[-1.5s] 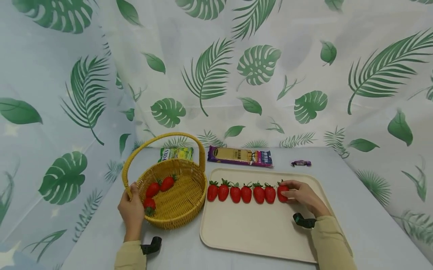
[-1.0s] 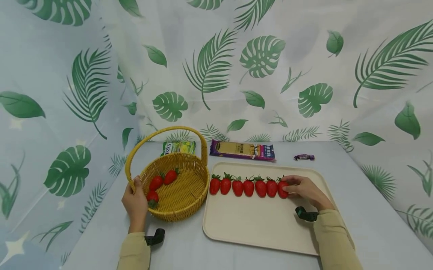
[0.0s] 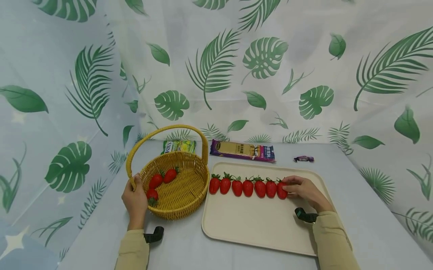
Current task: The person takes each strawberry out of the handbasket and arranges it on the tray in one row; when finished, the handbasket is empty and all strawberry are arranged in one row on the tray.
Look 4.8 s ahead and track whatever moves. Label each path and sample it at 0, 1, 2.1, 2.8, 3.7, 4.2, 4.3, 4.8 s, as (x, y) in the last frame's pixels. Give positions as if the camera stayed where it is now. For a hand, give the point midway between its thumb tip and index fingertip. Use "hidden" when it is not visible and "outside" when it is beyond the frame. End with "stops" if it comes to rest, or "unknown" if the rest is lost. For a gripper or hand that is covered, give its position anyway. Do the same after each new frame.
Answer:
right hand: (289, 183) (225, 168) (160, 194) (161, 192) (158, 200) (160, 203) (160, 203) (166, 195)

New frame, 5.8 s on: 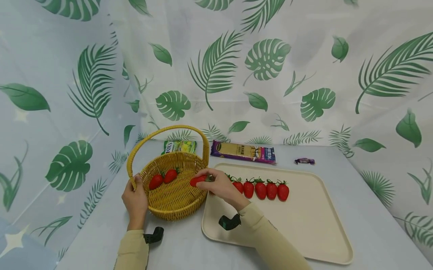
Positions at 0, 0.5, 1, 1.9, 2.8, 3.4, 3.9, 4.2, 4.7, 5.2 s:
red strawberry: (198, 181) (226, 179) (248, 171) (280, 175) (299, 188) (296, 193) stops
right hand: (203, 180) (233, 173) (256, 163) (289, 167) (306, 180) (302, 186) (301, 185) (310, 179) (288, 171) (235, 164)

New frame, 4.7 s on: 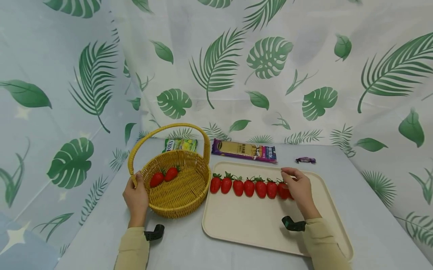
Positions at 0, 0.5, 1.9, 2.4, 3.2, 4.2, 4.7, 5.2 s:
red strawberry: (171, 174) (171, 174) (171, 174) (171, 175) (170, 178) (171, 182) (183, 178) (209, 176)
right hand: (289, 170) (236, 163) (174, 162) (177, 163) (175, 175) (173, 181) (186, 177) (212, 172)

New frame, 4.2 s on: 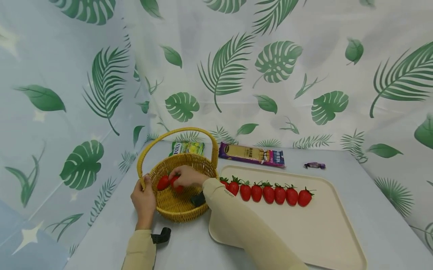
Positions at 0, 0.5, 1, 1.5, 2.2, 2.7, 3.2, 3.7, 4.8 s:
red strawberry: (178, 184) (191, 181) (217, 180) (247, 185) (287, 188) (308, 190) (324, 193) (324, 199) (320, 198)
right hand: (180, 183) (193, 180) (219, 176) (252, 180) (293, 182) (315, 182) (330, 185) (332, 192) (330, 191)

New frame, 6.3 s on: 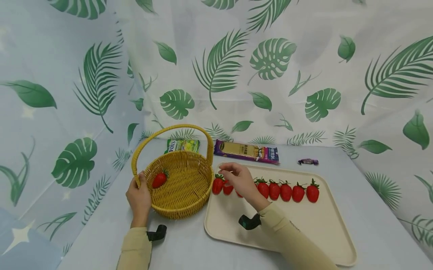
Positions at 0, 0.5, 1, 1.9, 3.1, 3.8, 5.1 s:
red strawberry: (160, 180) (160, 180) (160, 180) (159, 181) (156, 198) (164, 186) (261, 176)
right hand: (228, 169) (193, 174) (174, 178) (170, 166) (160, 197) (167, 184) (266, 173)

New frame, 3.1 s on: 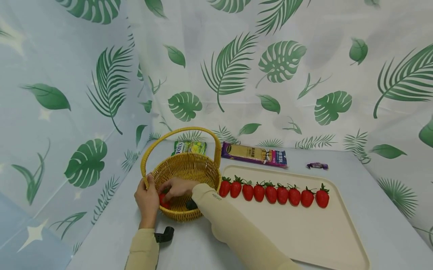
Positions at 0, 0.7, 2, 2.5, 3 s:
red strawberry: (164, 200) (172, 188) (270, 180) (312, 185) (342, 193)
right hand: (168, 199) (174, 186) (274, 176) (319, 179) (348, 187)

